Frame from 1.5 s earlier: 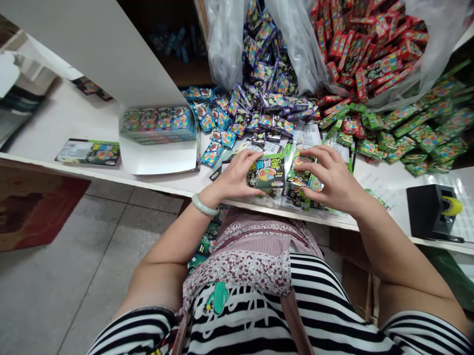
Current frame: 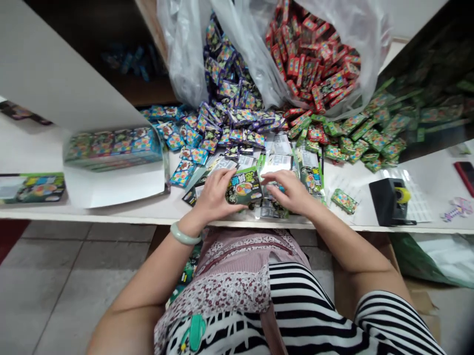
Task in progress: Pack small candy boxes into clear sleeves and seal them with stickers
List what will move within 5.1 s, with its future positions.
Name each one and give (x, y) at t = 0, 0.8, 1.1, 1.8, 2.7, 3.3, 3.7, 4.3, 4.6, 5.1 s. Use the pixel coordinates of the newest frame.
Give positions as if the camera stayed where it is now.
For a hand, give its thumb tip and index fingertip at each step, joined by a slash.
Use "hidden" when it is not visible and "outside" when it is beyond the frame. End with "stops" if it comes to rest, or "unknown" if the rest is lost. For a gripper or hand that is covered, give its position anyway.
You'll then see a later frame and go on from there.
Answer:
clear sleeve with black-green printed card: (242, 187) (232, 178) (230, 185) (241, 190) (241, 187) (228, 188) (223, 185) (231, 195) (236, 195) (217, 210)
red candy box: hidden (305, 118) (296, 143) (297, 166) (257, 182) hidden hidden hidden hidden hidden
purple candy box: hidden hidden hidden hidden hidden (256, 147) (264, 164) (259, 189) (253, 189) hidden
left hand: (248, 206)/(239, 170) (238, 196)/(226, 160) (238, 204)/(225, 167) (243, 209)/(236, 170) (246, 210)/(235, 171) (236, 208)/(220, 169) (231, 208)/(215, 169) (238, 216)/(227, 174) (240, 218)/(228, 175) (224, 236)/(208, 185)
right hand: (266, 189)/(259, 181) (308, 117)/(309, 117) (302, 144)/(299, 141) (297, 176)/(296, 153) (258, 193)/(254, 172) (250, 143)/(250, 134) (270, 168)/(261, 162) (267, 201)/(249, 183) (256, 205)/(240, 176) (218, 159)/(216, 157)

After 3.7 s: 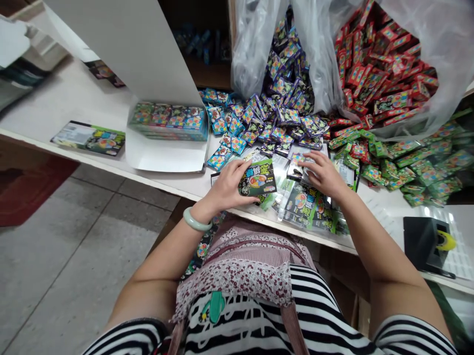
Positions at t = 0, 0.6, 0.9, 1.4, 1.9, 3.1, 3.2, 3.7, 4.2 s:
clear sleeve with black-green printed card: (257, 178) (263, 189) (268, 191) (251, 202) (233, 200) (256, 196) (259, 195) (264, 188) (273, 221)
purple candy box: (298, 167) (293, 191) (288, 190) hidden hidden hidden hidden hidden hidden
blue candy box: (236, 144) (236, 144) (236, 144) (236, 144) (233, 138) (285, 195) (285, 194) (280, 178) (279, 194)
left hand: (259, 202)/(254, 161) (264, 212)/(264, 169) (265, 214)/(264, 170) (251, 228)/(250, 176) (235, 226)/(226, 176) (256, 220)/(256, 176) (259, 220)/(258, 177) (272, 214)/(255, 171) (271, 218)/(265, 186)
right hand: (303, 173)/(295, 165) (297, 206)/(285, 183) (286, 207)/(279, 175) (260, 152)/(257, 150) (224, 139)/(233, 137) (286, 208)/(274, 187) (280, 211)/(270, 185) (279, 199)/(280, 177) (289, 209)/(283, 197)

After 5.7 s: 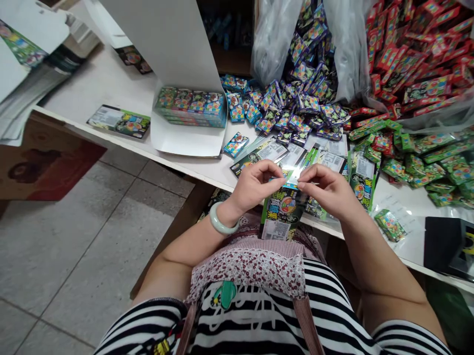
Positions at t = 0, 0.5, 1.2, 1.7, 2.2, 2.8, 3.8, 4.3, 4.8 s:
clear sleeve with black-green printed card: (282, 210) (280, 211) (290, 212) (287, 204) (293, 206) (302, 214) (287, 209) (180, 87) (182, 95)
left hand: (287, 180)/(281, 181) (284, 181)/(281, 184) (280, 188)/(282, 181) (278, 179)/(279, 172) (284, 180)/(285, 173) (296, 184)/(293, 181) (292, 195)/(290, 179) (174, 106)/(177, 88) (218, 129)/(215, 109)
right hand: (294, 183)/(300, 186) (299, 194)/(299, 192) (302, 189)/(299, 189) (418, 210)/(412, 204) unknown

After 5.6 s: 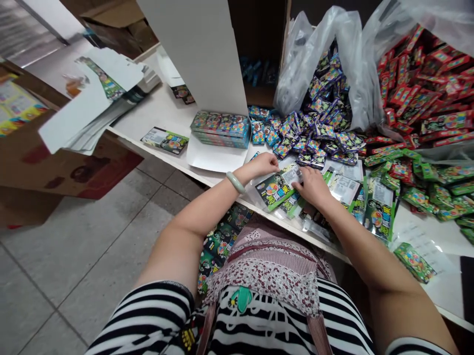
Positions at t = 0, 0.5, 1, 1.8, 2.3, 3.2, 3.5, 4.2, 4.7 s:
clear sleeve with black-green printed card: (281, 184) (280, 191) (276, 199) (298, 195) (306, 187) (308, 221) (313, 227) (304, 236) (302, 238)
left hand: (278, 171)/(276, 170) (276, 176)/(274, 178) (273, 184)/(282, 182) (287, 191)/(297, 183) (295, 186)/(301, 182) (309, 210)/(300, 176) (304, 201)/(305, 185) (301, 204)/(302, 195) (306, 204)/(297, 203)
right hand: (294, 183)/(298, 169) (292, 184)/(297, 168) (295, 181)/(297, 170) (317, 187)/(307, 186) (317, 191)/(323, 196) (328, 213)/(343, 191) (335, 210)/(340, 190) (327, 212)/(330, 204) (317, 206)/(321, 210)

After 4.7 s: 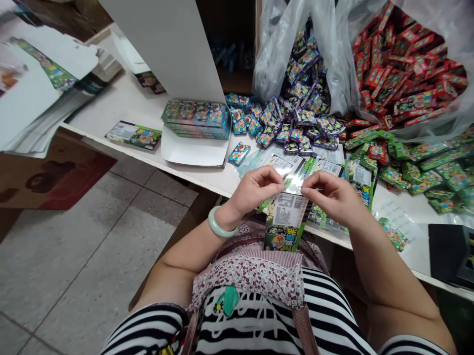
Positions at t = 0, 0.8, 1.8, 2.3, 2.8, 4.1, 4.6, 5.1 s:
clear sleeve with black-green printed card: (286, 221) (283, 223) (287, 215) (288, 215) (297, 220) (289, 215) (283, 168) (283, 173)
green candy box: hidden hidden hidden hidden hidden hidden (398, 175) (384, 169)
left hand: (288, 187)/(279, 188) (283, 201)/(277, 198) (280, 184)/(281, 181) (282, 186)/(282, 181) (294, 189)/(291, 187) (293, 187)/(292, 179) (263, 161)/(255, 155) unknown
right hand: (298, 189)/(304, 193) (300, 203)/(302, 204) (375, 196)/(371, 187) (408, 219)/(406, 219) (364, 197)/(365, 198) (297, 181)/(298, 178) (392, 180)/(392, 170) (392, 170)/(394, 158)

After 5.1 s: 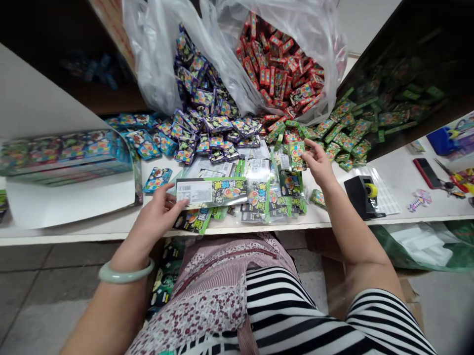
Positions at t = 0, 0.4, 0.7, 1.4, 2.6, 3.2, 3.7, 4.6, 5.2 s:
clear sleeve with black-green printed card: (213, 189) (214, 194) (214, 192) (210, 197) (220, 205) (219, 199) (211, 190) (211, 194) (209, 197)
green candy box: (297, 155) (269, 175) (269, 176) (249, 187) (255, 195) hidden hidden hidden hidden
red candy box: (293, 139) (293, 139) (293, 139) (293, 139) (293, 139) (293, 139) (288, 141) (265, 177) (256, 180)
right hand: (301, 154)/(301, 143) (270, 173)/(274, 164) (269, 189)/(266, 164) (252, 197)/(238, 176) (253, 208)/(233, 186) (239, 202)/(231, 187) (284, 144)/(289, 138) (268, 165)/(266, 157) (259, 194)/(248, 169)

